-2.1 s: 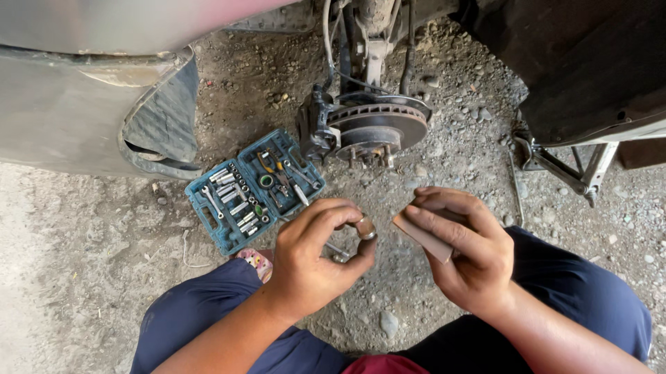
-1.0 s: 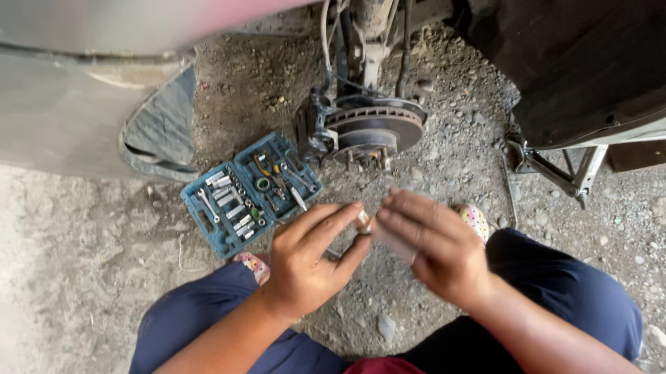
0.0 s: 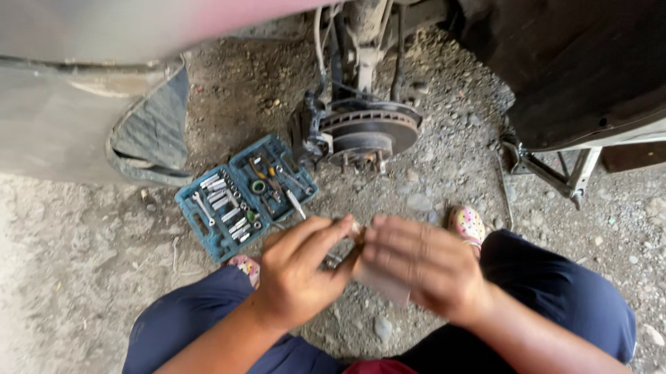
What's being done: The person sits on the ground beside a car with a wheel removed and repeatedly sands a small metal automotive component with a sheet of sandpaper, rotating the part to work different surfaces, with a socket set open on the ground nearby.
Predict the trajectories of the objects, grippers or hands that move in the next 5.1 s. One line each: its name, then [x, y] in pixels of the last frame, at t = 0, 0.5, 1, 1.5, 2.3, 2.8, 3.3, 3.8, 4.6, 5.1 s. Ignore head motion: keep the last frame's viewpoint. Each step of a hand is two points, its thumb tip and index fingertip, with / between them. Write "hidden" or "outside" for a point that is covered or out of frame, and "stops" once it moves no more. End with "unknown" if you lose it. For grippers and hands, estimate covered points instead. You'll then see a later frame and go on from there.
small shiny metal car part: [356, 232] [358, 235] [358, 239] [359, 242] [360, 238] [359, 238] [370, 240] [369, 240] [381, 250] [376, 237]
folded reddish-brown sandpaper: [382, 280] [388, 289] [402, 260] [419, 209] [408, 239] [394, 229] [402, 232] [405, 239] [416, 229] [416, 227]
left hand: [362, 244]/[349, 217] [361, 250]/[348, 222] [364, 248]/[350, 223] [362, 248]/[352, 223] [368, 250]/[357, 223] [363, 253]/[352, 222] [367, 261]/[371, 222] [364, 255]/[373, 231] [378, 268]/[380, 246] [372, 257]/[377, 235]
right hand: [382, 262]/[371, 242] [376, 267]/[375, 244] [383, 240]/[390, 214] [413, 207]/[402, 185] [398, 226]/[400, 203] [392, 233]/[377, 208] [391, 247]/[395, 229] [386, 244]/[401, 232] [392, 230]/[412, 221] [397, 232]/[412, 221]

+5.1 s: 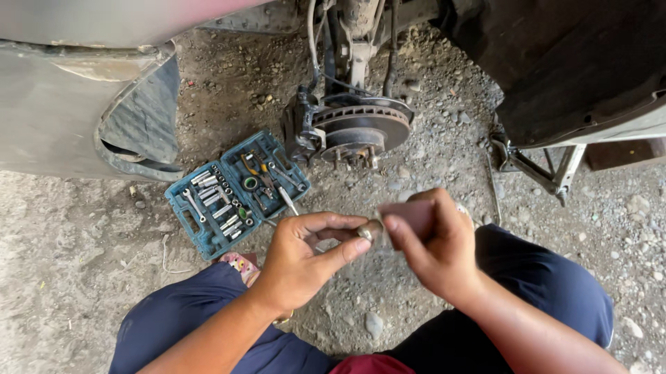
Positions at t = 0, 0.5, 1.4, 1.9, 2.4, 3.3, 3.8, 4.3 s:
small shiny metal car part: [368, 231] [367, 235] [368, 231] [369, 234] [371, 244] [366, 238] [364, 239] [366, 233]
folded reddish-brown sandpaper: [408, 220] [401, 225] [412, 213] [403, 221] [397, 225] [398, 227] [396, 234] [402, 225]
left hand: [364, 250]/[369, 228] [362, 247]/[367, 227] [365, 250]/[363, 229] [366, 251]/[362, 227] [366, 255]/[364, 239] [365, 251]/[361, 235] [363, 252]/[359, 237] [361, 250]/[356, 238]
right hand: [389, 225]/[403, 215] [386, 229]/[400, 216] [394, 218]/[406, 208] [389, 229]/[402, 218] [380, 229]/[394, 223] stops

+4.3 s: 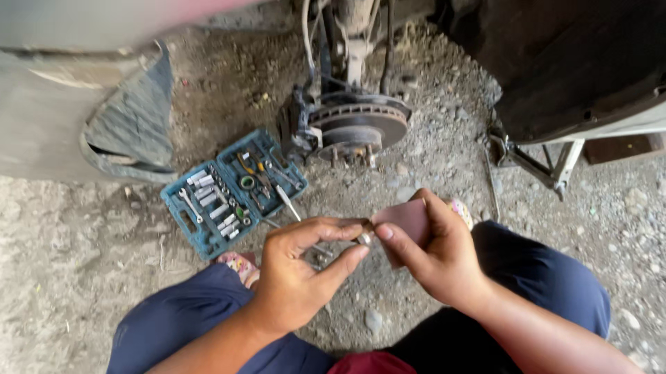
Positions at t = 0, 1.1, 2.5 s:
left hand: [360, 253]/[355, 240] [361, 246]/[358, 227] [354, 239]/[361, 229]

